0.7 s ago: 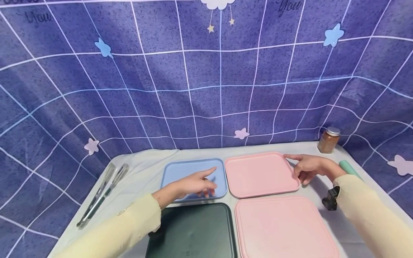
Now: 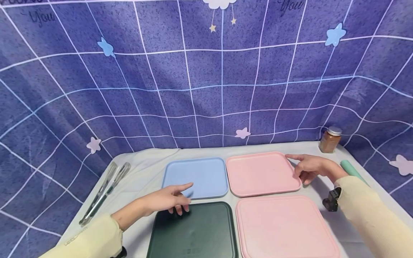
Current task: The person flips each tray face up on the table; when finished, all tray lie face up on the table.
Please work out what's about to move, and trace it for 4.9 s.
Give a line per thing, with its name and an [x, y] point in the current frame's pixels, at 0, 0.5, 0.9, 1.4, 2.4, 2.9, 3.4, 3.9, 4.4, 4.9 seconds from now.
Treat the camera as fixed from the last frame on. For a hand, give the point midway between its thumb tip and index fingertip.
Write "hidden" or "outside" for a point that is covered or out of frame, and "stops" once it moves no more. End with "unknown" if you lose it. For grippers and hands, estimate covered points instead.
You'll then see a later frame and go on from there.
dark green tray: [193, 231] [193, 231] [193, 231] [193, 231] [192, 233] [191, 232] [188, 230] [186, 228] [185, 225] [185, 223]
left hand: [188, 190] [164, 198] [154, 212] [150, 226] [144, 237] [141, 234] [137, 226] [137, 222] [138, 215] [141, 208]
right hand: [286, 167] [287, 164] [256, 181] [228, 218] [222, 230] [221, 230] [220, 227] [222, 226] [219, 226] [218, 224]

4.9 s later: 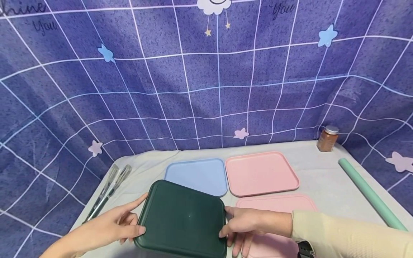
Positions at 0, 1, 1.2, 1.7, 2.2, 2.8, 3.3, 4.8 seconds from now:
dark green tray: [183, 220] [184, 217] [185, 217] [187, 217] [191, 219] [194, 218] [202, 218] [216, 208]
left hand: [142, 208] [146, 204] [147, 203] [152, 206] [159, 206] [166, 210] [171, 218] [164, 214]
right hand: [217, 223] [205, 195] [188, 182] [164, 176] [163, 181] [167, 187] [180, 180] [233, 170]

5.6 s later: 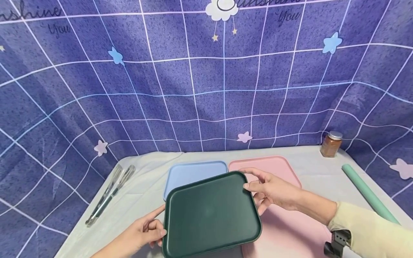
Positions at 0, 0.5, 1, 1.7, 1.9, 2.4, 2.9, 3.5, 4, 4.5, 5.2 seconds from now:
dark green tray: [211, 214] [206, 213] [200, 217] [194, 220] [193, 221] [193, 227] [195, 229] stops
left hand: [161, 216] [156, 214] [151, 215] [147, 216] [145, 219] [146, 224] [147, 229] stops
right hand: [236, 179] [236, 187] [233, 198] [230, 209] [228, 212] [231, 223] [230, 223] [227, 224] [224, 221] stops

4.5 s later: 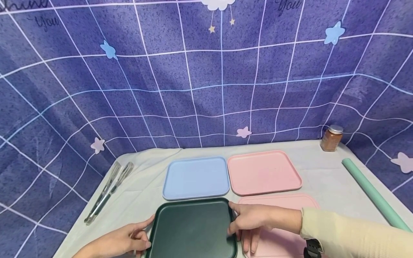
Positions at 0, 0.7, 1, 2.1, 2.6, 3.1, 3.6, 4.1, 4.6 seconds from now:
large pink tray: [285, 237] [285, 237] [285, 237] [285, 237] [285, 237] [294, 231] [291, 230] [293, 231] [299, 233]
left hand: [148, 229] [148, 229] [148, 229] [204, 202] [239, 221] [240, 229] stops
right hand: [223, 217] [222, 218] [223, 217] [285, 202] [321, 214] [322, 222] stops

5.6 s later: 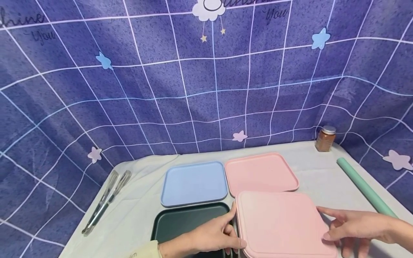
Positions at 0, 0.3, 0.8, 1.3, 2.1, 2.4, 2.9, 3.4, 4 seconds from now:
large pink tray: [285, 226] [282, 223] [280, 221] [277, 218] [278, 221] [279, 221] [282, 221] [286, 221] [293, 217]
left hand: [237, 220] [236, 214] [236, 209] [235, 202] [236, 202] [237, 202] [240, 201] [244, 199] [250, 199]
right hand: [318, 222] [316, 222] [313, 221] [309, 221] [259, 191] [237, 187] [236, 191] [243, 190] [254, 177]

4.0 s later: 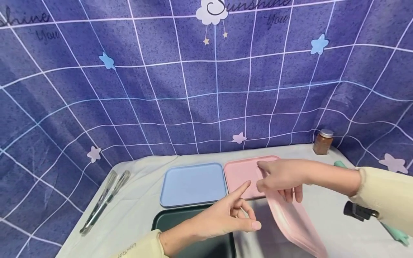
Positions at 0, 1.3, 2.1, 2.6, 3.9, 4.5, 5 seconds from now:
large pink tray: [292, 217] [305, 202] [288, 201] [284, 209] [286, 227] stops
left hand: [250, 199] [239, 202] [230, 194] [229, 200] [233, 216] [233, 219] [233, 221]
right hand: [254, 178] [325, 160] [318, 173] [321, 192] [321, 217] [317, 217] [316, 218]

